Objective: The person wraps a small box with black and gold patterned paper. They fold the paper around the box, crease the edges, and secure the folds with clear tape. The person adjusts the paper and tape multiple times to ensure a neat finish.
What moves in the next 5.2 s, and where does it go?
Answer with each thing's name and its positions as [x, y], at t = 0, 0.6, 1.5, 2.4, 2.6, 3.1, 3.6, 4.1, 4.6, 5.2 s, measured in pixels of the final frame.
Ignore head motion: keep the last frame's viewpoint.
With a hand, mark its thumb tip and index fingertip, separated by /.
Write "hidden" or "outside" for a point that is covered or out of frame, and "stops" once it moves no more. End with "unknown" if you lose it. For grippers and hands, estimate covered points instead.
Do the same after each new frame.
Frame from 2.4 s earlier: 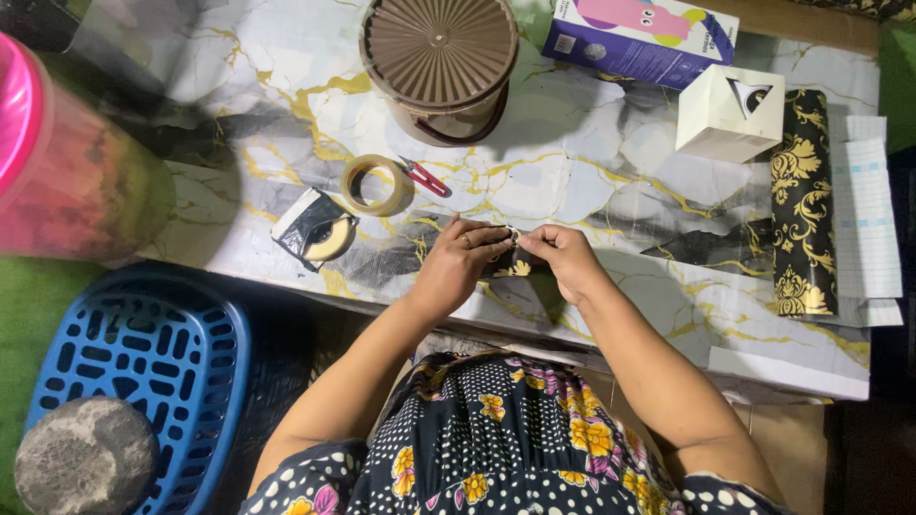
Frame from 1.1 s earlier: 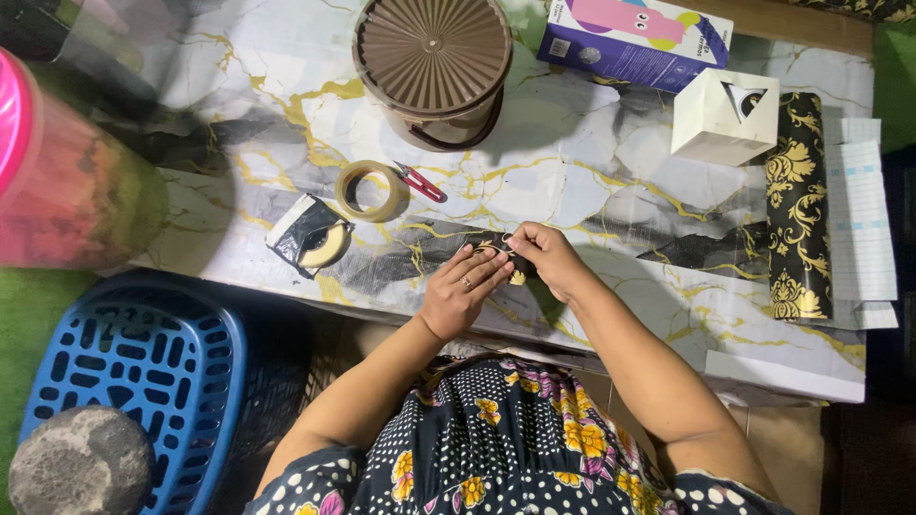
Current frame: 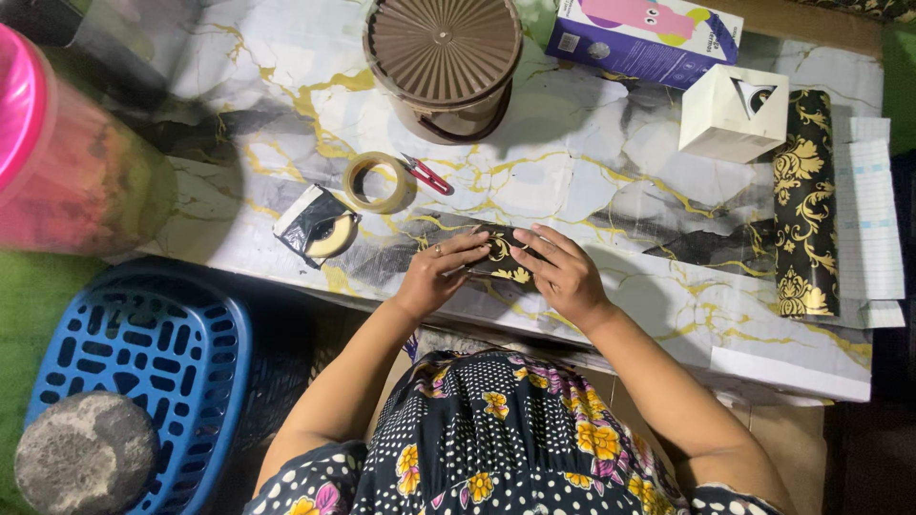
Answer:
left hand: [470, 273]/[491, 248] [470, 258]/[485, 242] [488, 237]/[480, 223] [475, 239]/[486, 229] [469, 240]/[484, 233] [474, 243]/[478, 240] [488, 243]/[484, 217] [488, 243]/[486, 227] [488, 247]/[485, 233] [487, 279]/[487, 256]
right hand: [538, 267]/[513, 248] [534, 262]/[520, 244] [531, 237]/[534, 230] [544, 247]/[530, 243] [546, 251]/[532, 249] [545, 253]/[532, 245] [527, 251]/[534, 230] [525, 246]/[529, 233] [527, 247]/[531, 237] [529, 267]/[525, 257]

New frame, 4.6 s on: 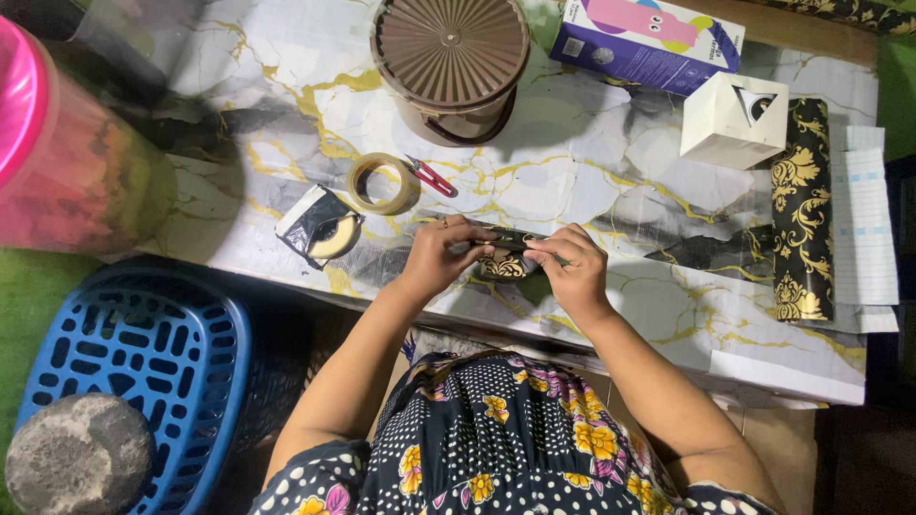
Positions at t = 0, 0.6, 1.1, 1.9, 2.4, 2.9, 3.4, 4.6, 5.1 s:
left hand: [488, 251]/[486, 237] [487, 283]/[488, 260] [487, 279]/[490, 264] [483, 280]/[486, 263] [488, 276]/[489, 261] [496, 279]/[500, 265] [500, 278]/[496, 261] [514, 275]/[519, 263] [515, 273]/[514, 261]
right hand: [527, 252]/[531, 242] [529, 272]/[525, 262] [530, 279]/[525, 267] [529, 282]/[531, 269] [532, 272]/[532, 267] [525, 286]/[523, 282] [522, 277]/[526, 263] [548, 253]/[548, 260] [539, 256]/[540, 262]

